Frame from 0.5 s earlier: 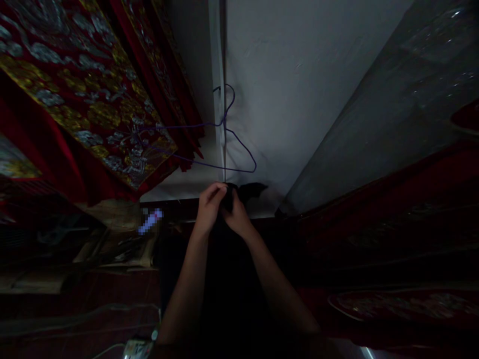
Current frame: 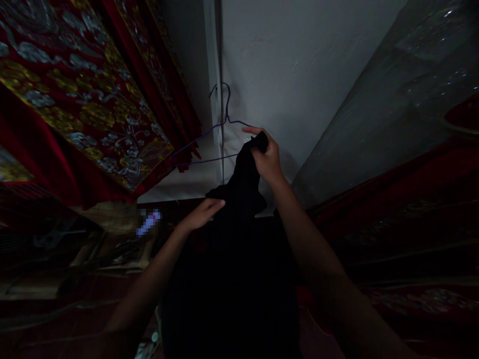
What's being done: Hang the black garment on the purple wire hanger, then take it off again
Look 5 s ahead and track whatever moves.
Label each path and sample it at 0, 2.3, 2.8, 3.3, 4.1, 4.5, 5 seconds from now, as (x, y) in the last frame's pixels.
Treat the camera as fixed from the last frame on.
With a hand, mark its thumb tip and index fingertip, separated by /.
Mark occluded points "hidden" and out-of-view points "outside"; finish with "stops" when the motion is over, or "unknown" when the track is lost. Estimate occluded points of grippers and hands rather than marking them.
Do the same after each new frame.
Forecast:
black garment: (236, 209) (238, 214) (241, 211) (250, 212) (216, 240) (220, 200) (230, 196)
purple wire hanger: (223, 132) (221, 127) (239, 110) (258, 103) (179, 186) (205, 113) (215, 106)
left hand: (226, 202)/(224, 214) (180, 150)/(185, 151) (179, 135)/(182, 130) (171, 148)/(176, 142) (181, 185)/(177, 193) (172, 171)/(173, 160) (217, 185)/(220, 179)

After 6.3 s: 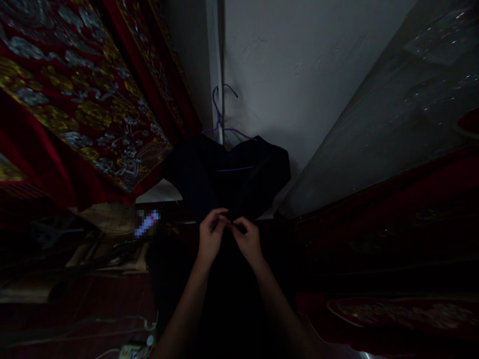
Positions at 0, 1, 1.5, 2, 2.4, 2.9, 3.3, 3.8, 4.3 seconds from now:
black garment: (231, 204) (229, 207) (230, 206) (234, 198) (231, 202) (230, 202) (247, 206) (251, 217) (215, 236)
left hand: (225, 219)/(227, 212) (232, 219)/(232, 225) (234, 214)/(234, 217) (230, 152)/(229, 158) (232, 154)/(228, 163) (226, 167)/(221, 174) (227, 177)/(221, 180) (208, 146)/(206, 150) (168, 192)/(166, 191)
right hand: (229, 224)/(231, 228) (232, 225)/(234, 230) (232, 224)/(234, 228) (234, 220)/(237, 225) (241, 169)/(240, 153) (233, 148)/(233, 155) (321, 145)/(316, 154) (311, 190)/(308, 193) (242, 201)/(239, 198)

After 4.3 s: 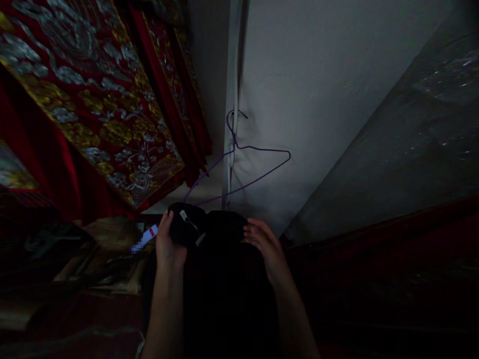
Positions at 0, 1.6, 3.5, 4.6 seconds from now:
black garment: (221, 264) (216, 247) (245, 229) (221, 252)
purple wire hanger: (237, 165) (237, 165) (228, 150) (221, 199)
left hand: (175, 210)/(172, 208) (183, 237)/(183, 237) (194, 162)/(188, 174) (238, 199)/(242, 179)
right hand: (252, 227)/(248, 222) (246, 189)/(246, 191) (340, 161)/(291, 173) (227, 219)/(231, 186)

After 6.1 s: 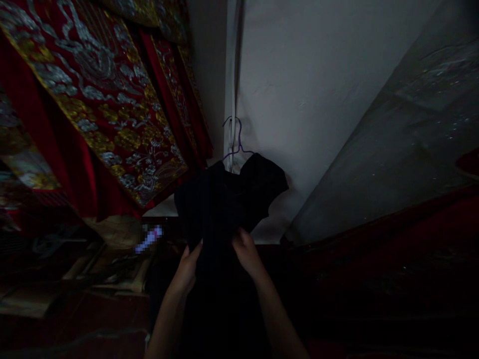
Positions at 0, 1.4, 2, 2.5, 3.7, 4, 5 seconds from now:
black garment: (223, 219) (233, 221) (239, 231) (226, 218) (230, 284) (231, 290) (224, 252)
left hand: (205, 237)/(206, 234) (236, 253)/(235, 254) (243, 180)/(246, 178) (165, 181)/(164, 186) unknown
right hand: (231, 232)/(229, 234) (245, 192)/(243, 198) (248, 178)/(248, 186) (233, 213)/(235, 219) (236, 248)/(238, 254) (269, 221)/(257, 220) (255, 191)/(258, 198)

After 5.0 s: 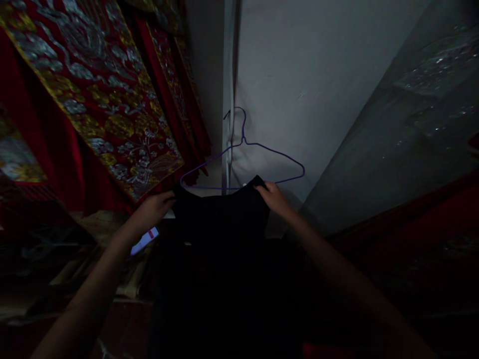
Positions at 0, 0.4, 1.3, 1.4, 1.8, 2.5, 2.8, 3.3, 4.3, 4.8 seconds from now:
black garment: (223, 249) (228, 229) (247, 233) (246, 230) (253, 227) (243, 218) (256, 219) (218, 256) (238, 217) (238, 211)
purple wire hanger: (243, 160) (249, 152) (239, 149) (237, 149) (231, 144) (240, 139) (247, 133) (200, 212) (232, 149) (232, 149)
left hand: (179, 204)/(177, 201) (198, 171)/(200, 172) (202, 158)/(212, 155) (200, 157)/(207, 153) (191, 158)/(194, 160) (187, 157)/(187, 151) (208, 165)/(215, 157) (199, 222)/(200, 232) (222, 218)/(234, 202) (230, 230)/(229, 231)
right hand: (255, 185)/(258, 193) (249, 191)/(247, 197) (304, 184)/(308, 172) (306, 182)/(307, 176) unknown

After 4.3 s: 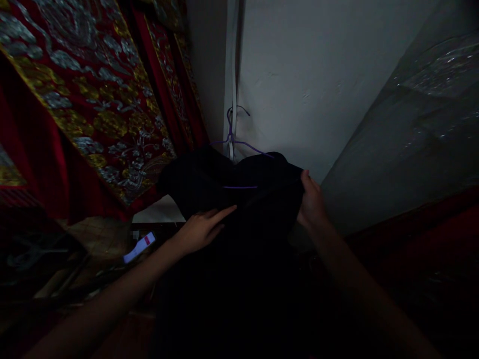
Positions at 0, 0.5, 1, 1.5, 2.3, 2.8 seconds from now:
black garment: (239, 224) (239, 217) (236, 223) (236, 219) (240, 217) (226, 209)
left hand: (222, 225)/(235, 207) (231, 238)/(230, 238) (233, 245)/(225, 227) (238, 248)/(237, 244) (244, 169)/(245, 171) (162, 167)/(165, 172)
right hand: (303, 169)/(289, 170) (295, 197)/(296, 193) (237, 241)/(239, 247) (239, 223)/(236, 231) (246, 167)/(245, 178) (238, 211)/(242, 221)

